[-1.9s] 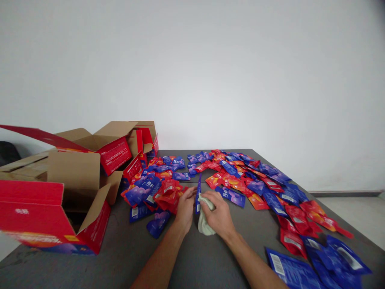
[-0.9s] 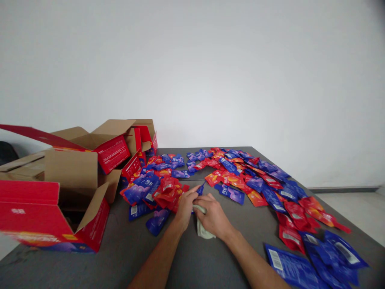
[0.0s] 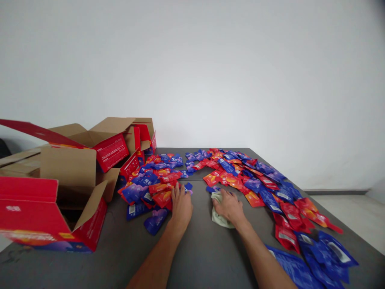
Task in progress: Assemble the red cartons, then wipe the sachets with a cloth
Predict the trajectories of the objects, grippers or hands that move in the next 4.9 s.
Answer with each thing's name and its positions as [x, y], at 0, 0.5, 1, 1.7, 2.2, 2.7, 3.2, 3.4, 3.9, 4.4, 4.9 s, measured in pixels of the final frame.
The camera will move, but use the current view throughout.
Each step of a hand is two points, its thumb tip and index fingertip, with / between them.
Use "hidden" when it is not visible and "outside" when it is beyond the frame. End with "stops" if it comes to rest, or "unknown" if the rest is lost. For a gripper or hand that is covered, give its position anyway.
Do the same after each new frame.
pale green cloth: [220, 214] [211, 223] [205, 223] [207, 217] [208, 216] [204, 218] [210, 211] [206, 220] [216, 223] [222, 212] [222, 212]
blue sachet: [215, 190] [197, 195] [198, 198] [198, 203] [195, 195] [197, 197] [201, 203] [199, 199] [198, 194] [191, 199] [176, 193]
right hand: [215, 199]/[220, 191] [207, 206]/[203, 199] [200, 204]/[198, 194] [204, 198]/[199, 194] [205, 196]/[202, 192] [201, 200]/[198, 194] [210, 192]/[206, 187] [202, 200]/[197, 196] [210, 202]/[205, 201] [191, 212]/[190, 195] [167, 231]/[177, 194]

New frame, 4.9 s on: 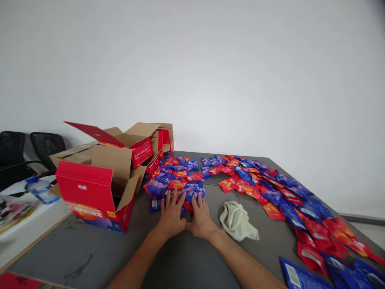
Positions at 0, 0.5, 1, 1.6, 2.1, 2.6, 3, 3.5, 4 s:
pile of red and blue sachets: [174, 185] [175, 183] [177, 174] [177, 166] [181, 165] [176, 167] stops
bunch of red and blue sachets: hidden hidden hidden hidden [224, 168] [229, 170] [236, 175] [237, 191] [247, 199]
red sachet: hidden hidden hidden hidden hidden hidden hidden [223, 204] [215, 201]
blue sachet: hidden hidden hidden hidden hidden hidden [244, 172] [236, 187] [234, 190]
left hand: [181, 220]/[185, 193] [172, 220]/[177, 194] [173, 195]/[179, 180] [177, 179]/[181, 169] [190, 175]/[190, 166] [222, 178]/[219, 172] [228, 185]/[228, 180] [219, 200]/[222, 199] [212, 202]/[213, 198]
right hand: [184, 228]/[194, 195] [182, 224]/[187, 190] [181, 196]/[188, 177] [183, 174]/[188, 167] [196, 170]/[196, 167] [232, 176]/[235, 169] [234, 182]/[235, 177] [229, 192]/[227, 190] unknown

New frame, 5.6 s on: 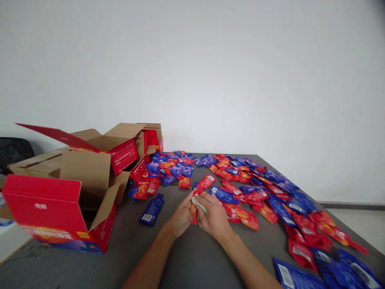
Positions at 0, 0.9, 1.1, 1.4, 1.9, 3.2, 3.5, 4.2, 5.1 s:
pale green cloth: [200, 209] [198, 212] [194, 214] [207, 206] [198, 222] [209, 221] [207, 221] [204, 209] [204, 214]
red sachet: [195, 206] [192, 201] [194, 203] [197, 207] [188, 192] [165, 198] stops
blue sachet: [202, 190] [202, 190] [202, 190] [202, 190] [202, 190] [193, 197] [196, 197] [199, 207] [191, 198]
left hand: [197, 220]/[201, 189] [192, 196]/[191, 189] unknown
right hand: [199, 207]/[193, 200] [197, 207]/[194, 198] [194, 212]/[187, 204] [206, 198]/[203, 190] [197, 214]/[191, 207] [208, 206]/[205, 203] [206, 206]/[203, 202] [205, 201]/[201, 194] [203, 200]/[202, 193]

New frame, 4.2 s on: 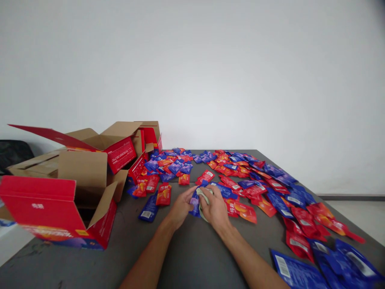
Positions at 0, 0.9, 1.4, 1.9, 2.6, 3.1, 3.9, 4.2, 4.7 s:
pale green cloth: [202, 205] [201, 209] [193, 211] [196, 209] [216, 219] [214, 220] [206, 204] [197, 211] [197, 211]
blue sachet: [196, 202] [189, 194] [191, 191] [192, 199] [174, 187] [175, 195] stops
red sachet: [214, 199] [214, 199] [214, 199] [210, 201] [205, 204] [200, 199] [198, 202] [197, 188] [193, 191]
left hand: [196, 210]/[200, 185] [188, 194]/[184, 181] [188, 189]/[194, 188] [191, 192]/[198, 191] [184, 195]/[186, 187] [198, 207]/[200, 194] [199, 209]/[202, 188] [194, 204]/[195, 184] [190, 190]/[194, 187]
right hand: [203, 196]/[199, 189] [201, 196]/[200, 189] [192, 207]/[187, 198] [196, 203]/[192, 194] [212, 200]/[211, 198] [208, 201]/[205, 198] [206, 196]/[202, 188] [196, 208]/[190, 201] [196, 205]/[192, 195]

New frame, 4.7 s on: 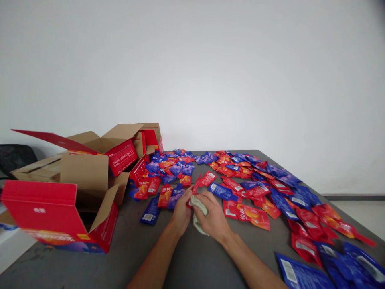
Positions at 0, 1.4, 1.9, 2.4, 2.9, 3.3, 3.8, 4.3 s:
pale green cloth: [199, 214] [213, 217] [217, 229] [205, 212] [202, 220] [206, 212] stops
red sachet: [194, 193] [177, 190] [175, 197] stops
blue sachet: [222, 192] [221, 191] [202, 202] [191, 193] [197, 194] [198, 202] [196, 195] [194, 194]
left hand: [192, 191]/[196, 188] [182, 194]/[182, 186] [193, 213]/[204, 194] [194, 194]/[194, 189] [200, 211]/[201, 189] [200, 217]/[207, 191] [198, 201]/[199, 190] [197, 198]/[194, 185]
right hand: [198, 207]/[194, 197] [212, 200]/[213, 189] [210, 213]/[204, 205] [204, 201]/[204, 191] [199, 205]/[194, 199] [205, 199]/[201, 191] stops

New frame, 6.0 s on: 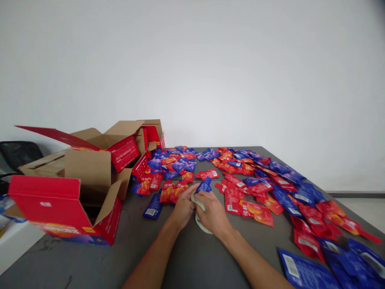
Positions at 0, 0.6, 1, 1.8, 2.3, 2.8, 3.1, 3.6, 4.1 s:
pale green cloth: [200, 217] [207, 217] [215, 213] [218, 212] [216, 212] [203, 216] [208, 208] [199, 215] [209, 207]
blue sachet: [203, 189] [174, 188] stops
red sachet: [208, 174] [208, 174] [209, 174] [207, 180] [206, 189] [199, 190] [200, 198] [200, 189] [195, 192]
left hand: [196, 210]/[201, 184] [181, 196]/[184, 185] [206, 188]/[207, 179] [209, 191]/[207, 187] [196, 201]/[200, 195] [200, 203]/[199, 183] [202, 210]/[205, 185] [199, 208]/[200, 181] [194, 190]/[190, 182]
right hand: [199, 204]/[191, 200] [205, 201]/[201, 195] [215, 194]/[212, 191] [218, 193]/[216, 189] [215, 194]/[213, 190] [200, 203]/[195, 196] [209, 193]/[205, 186] [200, 205]/[191, 200] [210, 191]/[208, 186]

